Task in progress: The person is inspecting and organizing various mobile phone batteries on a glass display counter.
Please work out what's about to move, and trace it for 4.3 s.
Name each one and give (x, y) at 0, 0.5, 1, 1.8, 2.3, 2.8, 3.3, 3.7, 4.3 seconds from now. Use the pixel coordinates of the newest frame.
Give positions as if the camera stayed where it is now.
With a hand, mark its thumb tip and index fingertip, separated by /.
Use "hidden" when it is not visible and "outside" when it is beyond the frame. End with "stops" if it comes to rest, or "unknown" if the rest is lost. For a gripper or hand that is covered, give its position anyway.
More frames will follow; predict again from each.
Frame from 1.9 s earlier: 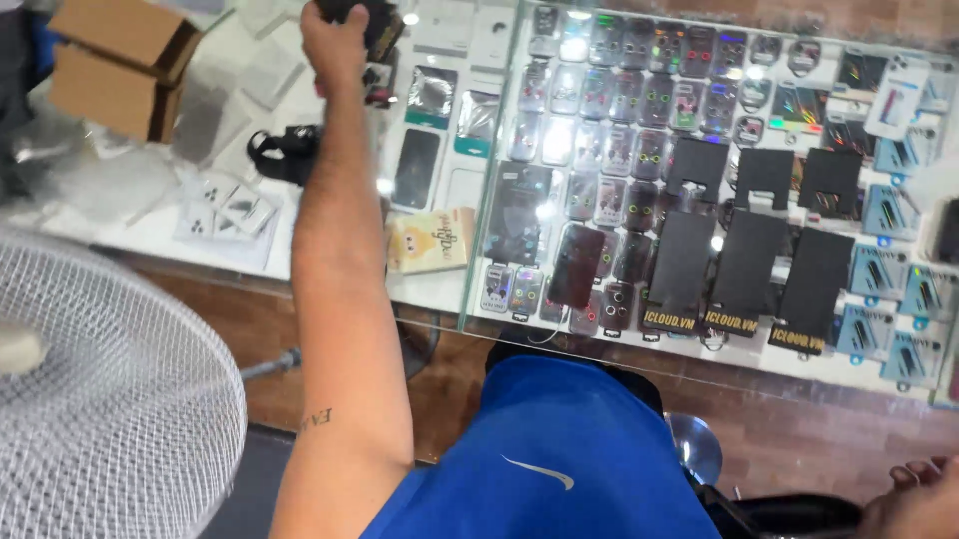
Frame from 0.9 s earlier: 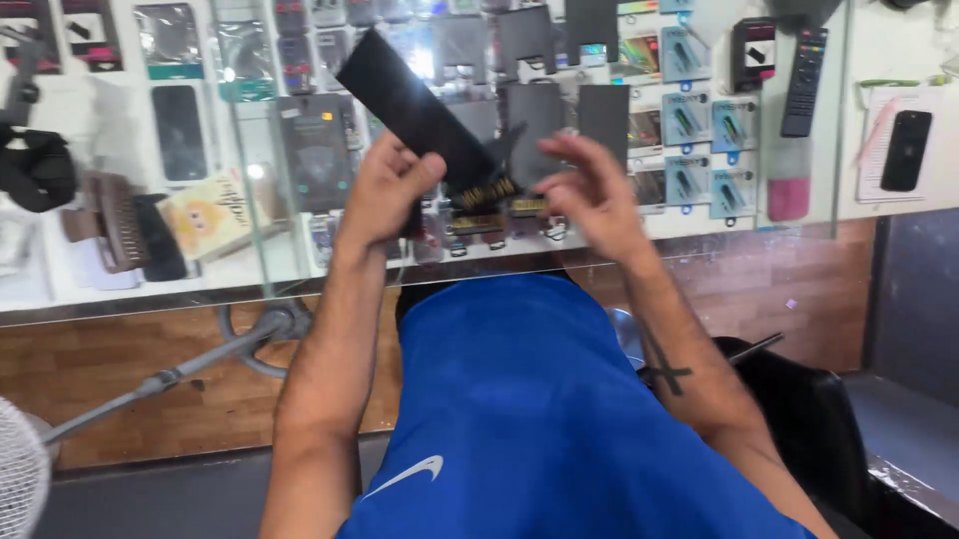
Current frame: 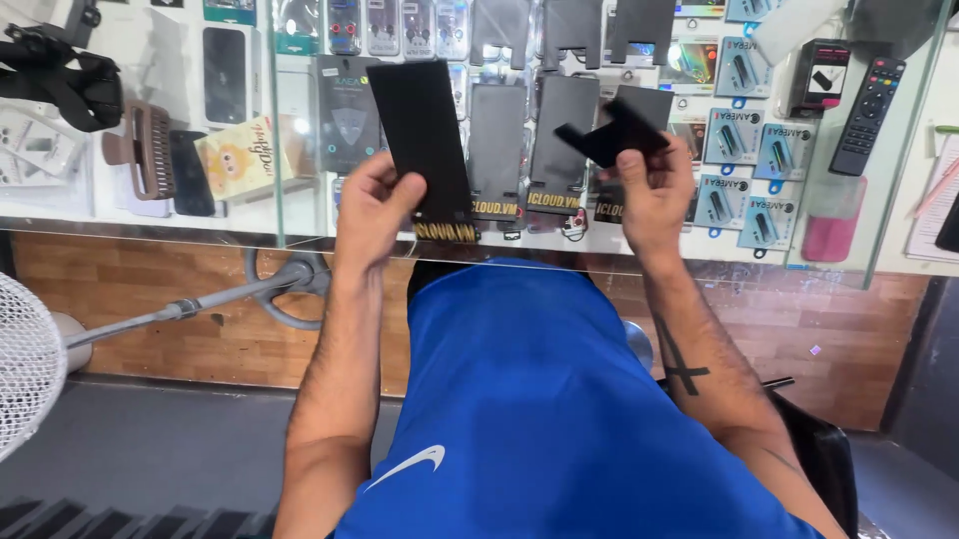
long black ICLOUD.VM plate: (424, 150) (406, 149) (397, 133) stops
long black ICLOUD.VM plate: (640, 127) (640, 127) (640, 127) (640, 127) (640, 127) (640, 127) (640, 127) (645, 145) (651, 148)
small black notched plate: (614, 132) (569, 158) (466, 199) (411, 16) (401, 22) stops
left hand: (423, 173)/(422, 160) (405, 163)/(375, 140) (446, 185)/(453, 149) (388, 39)/(388, 32) (376, 92)/(375, 91) (425, 165)/(415, 135) (425, 167)/(417, 150) (484, 199)/(473, 167) (481, 197)/(474, 165)
right hand: (627, 153)/(632, 142) (586, 164)/(594, 158) (493, 206)/(490, 202) (578, 184)/(575, 169) (594, 173)/(596, 160) (543, 198)/(545, 177) (572, 188)/(583, 160) (607, 185)/(622, 160) (622, 184)/(632, 166)

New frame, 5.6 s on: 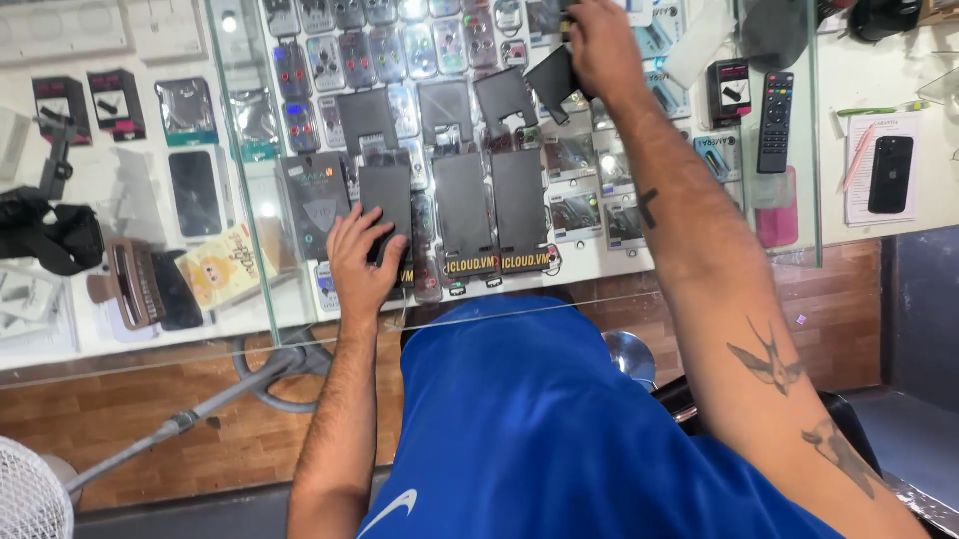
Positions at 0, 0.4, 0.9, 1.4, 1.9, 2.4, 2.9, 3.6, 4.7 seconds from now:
long black ICLOUD.VM plate: (577, 15) outside (536, 25) (536, 25) (536, 25) (536, 25) (536, 25) (536, 25) (560, 51)
small black notched plate: (505, 99) (505, 99) (505, 99) (505, 99) (505, 99) (505, 99) (565, 115) (564, 166) (542, 190)
small black notched plate: (554, 82) (554, 82) (553, 73) (562, 81) (571, 192) (552, 247) stops
right hand: (571, 28)/(570, 4) (534, 33)/(524, 12) (535, 109)/(527, 89) (559, 138)/(555, 116) (572, 227)/(562, 217) (548, 169)/(534, 151) (577, 152)/(566, 124) (545, 201)/(540, 179) (591, 120)/(568, 88)

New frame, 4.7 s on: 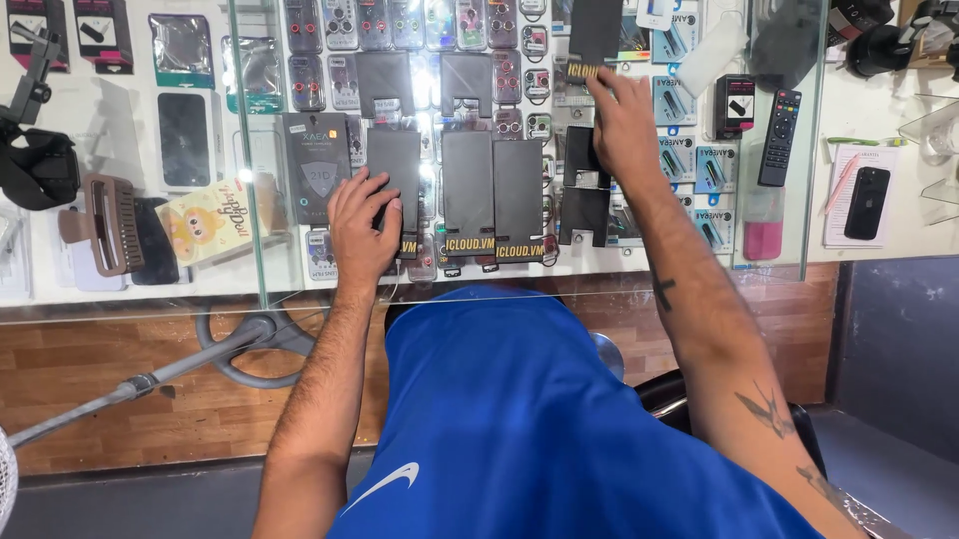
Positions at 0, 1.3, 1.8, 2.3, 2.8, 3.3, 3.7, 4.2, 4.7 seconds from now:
long black ICLOUD.VM plate: (468, 193) (468, 193) (468, 193) (468, 193) (459, 212) (463, 228) (475, 229) (488, 229) (513, 214)
long black ICLOUD.VM plate: (517, 199) (517, 199) (518, 199) (521, 195) (517, 166) (501, 38) (523, 50) stops
long black ICLOUD.VM plate: (593, 37) (575, 79) stops
small black notched plate: (465, 82) (465, 82) (465, 82) (465, 82) (445, 103) (442, 124) (463, 123) (511, 113) (520, 112)
left hand: (394, 201)/(398, 194) (399, 197)/(400, 193) (397, 197)/(398, 192) (450, 169)/(446, 150) (467, 169)/(449, 131) (469, 189)/(452, 148) (485, 188)/(470, 148) (488, 224)/(477, 199) (499, 242)/(506, 219)
right hand: (609, 114)/(590, 78) (575, 155)/(573, 138) (502, 172)/(500, 160) (510, 234)/(512, 219) (511, 212)/(509, 194) (501, 73)/(498, 50) (512, 66)/(492, 48) (517, 146)/(512, 123) (523, 198)/(517, 188)

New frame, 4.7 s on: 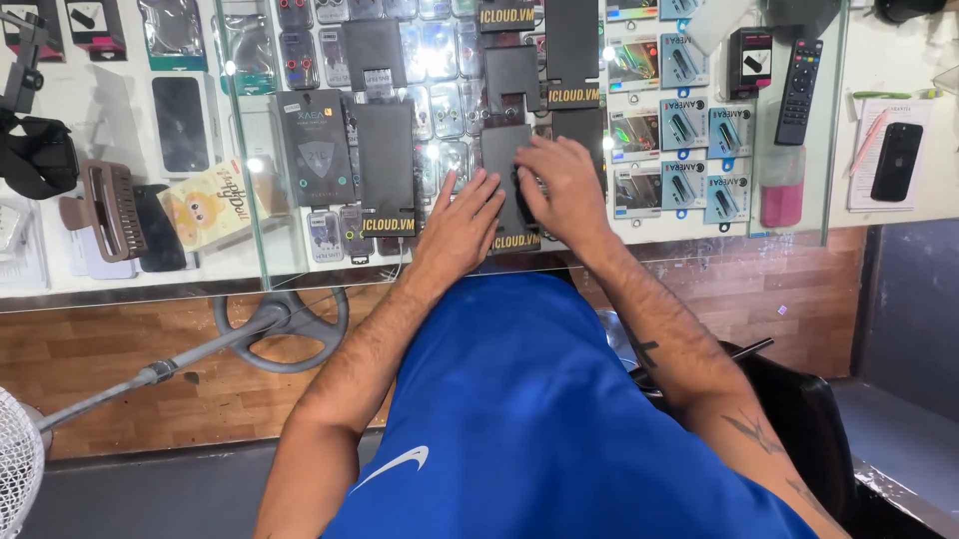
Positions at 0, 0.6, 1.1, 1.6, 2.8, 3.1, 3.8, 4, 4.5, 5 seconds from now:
long black ICLOUD.VM plate: (387, 168) (387, 163) (450, 157) (450, 34) outside stops
long black ICLOUD.VM plate: (509, 187) (516, 187) (517, 186) (517, 186) (517, 186) (517, 186) (517, 186) (517, 186) (455, 179) (444, 168)
small black notched plate: (373, 52) (373, 52) (373, 52) (373, 52) (448, 84) (463, 66) (443, 65) (435, 65) stops
left hand: (497, 217)/(503, 193) (401, 202)/(394, 183) (459, 195)/(458, 171) (466, 97)/(459, 43) (445, 128)/(455, 90) (464, 83)/(471, 38) (455, 69)/(446, 22) (434, 75)/(429, 42) (449, 187)/(449, 175) (453, 192)/(439, 171)
right hand: (519, 170)/(513, 160) (522, 191)/(520, 180) (491, 223)/(486, 211) (487, 253)/(484, 241) (505, 237)/(501, 230) (520, 237)/(515, 229) (516, 222)/(516, 204) (512, 222)/(512, 205) (458, 215)/(455, 195) (487, 155)/(481, 137)

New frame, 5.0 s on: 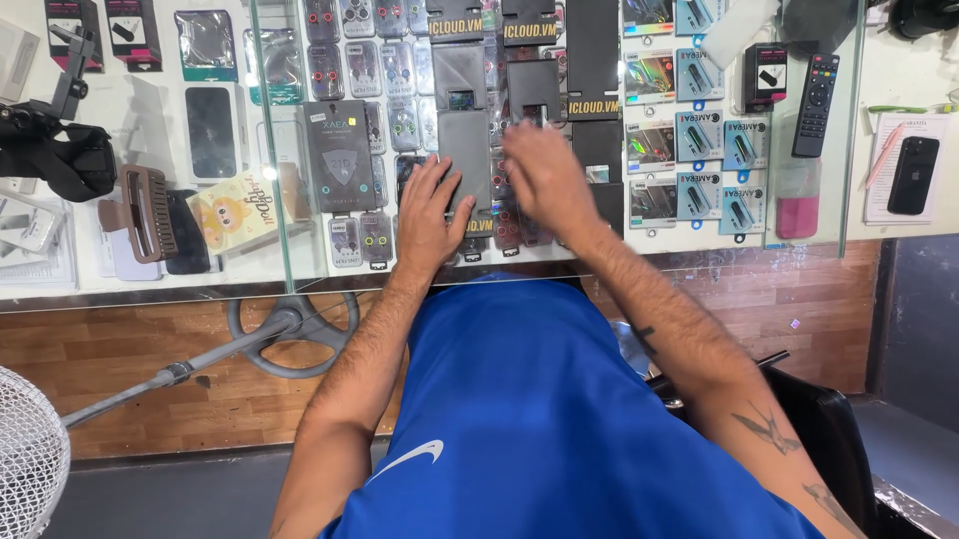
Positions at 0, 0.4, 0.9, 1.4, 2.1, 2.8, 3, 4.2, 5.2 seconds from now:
long black ICLOUD.VM plate: (529, 19) (529, 19) (529, 19) (529, 19) (524, 55) (527, 99) stops
small black notched plate: (533, 88) (528, 94) (527, 197) stops
left hand: (472, 196)/(459, 175) (462, 195)/(451, 167) (462, 193)/(451, 169) (459, 193)/(452, 169) (456, 196)/(452, 173) (462, 193)/(451, 173) (457, 195)/(452, 174) (455, 195)/(450, 174) (448, 194)/(435, 162)
right hand: (507, 160)/(502, 142) (539, 131)/(524, 105) (534, 222)/(525, 206) (549, 141)/(542, 116) (527, 140)/(515, 109) (536, 155)/(524, 142) (515, 99)/(502, 74) (484, 57)/(475, 37) (454, 86)/(441, 83)

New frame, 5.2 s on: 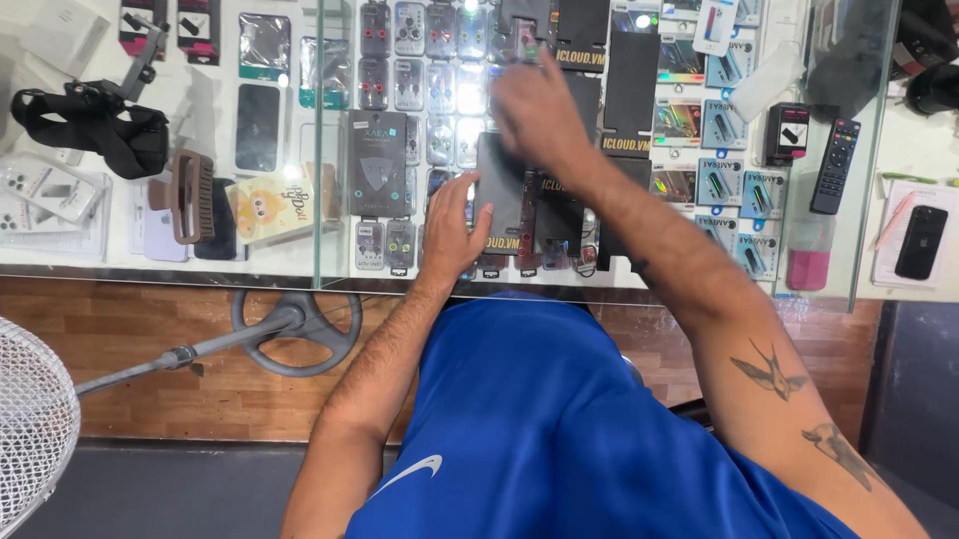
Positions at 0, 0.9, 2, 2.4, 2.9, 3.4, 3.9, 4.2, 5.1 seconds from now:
long black ICLOUD.VM plate: (499, 195) (522, 92) stops
long black ICLOUD.VM plate: (569, 142) (569, 142) (569, 142) (569, 142) (569, 142) (570, 182) (566, 200) (565, 201) (570, 227)
small black notched plate: (559, 225) (559, 225) (554, 221) (497, 182) (513, 170) stops
left hand: (487, 207)/(478, 175) (480, 209)/(478, 174) (486, 201)/(480, 174) (487, 198)/(474, 173) (498, 201)/(490, 182) (498, 202)/(493, 184) (498, 202)/(493, 184) (500, 205)/(495, 189) (576, 297)/(583, 267)
right hand: (505, 107)/(493, 103) (518, 115)/(513, 106) (552, 230)/(551, 224) (495, 208)/(491, 195) (546, 188)/(547, 165) (561, 235)/(565, 226) (569, 232)/(572, 219) (616, 228)/(626, 211) (615, 236)/(626, 215)

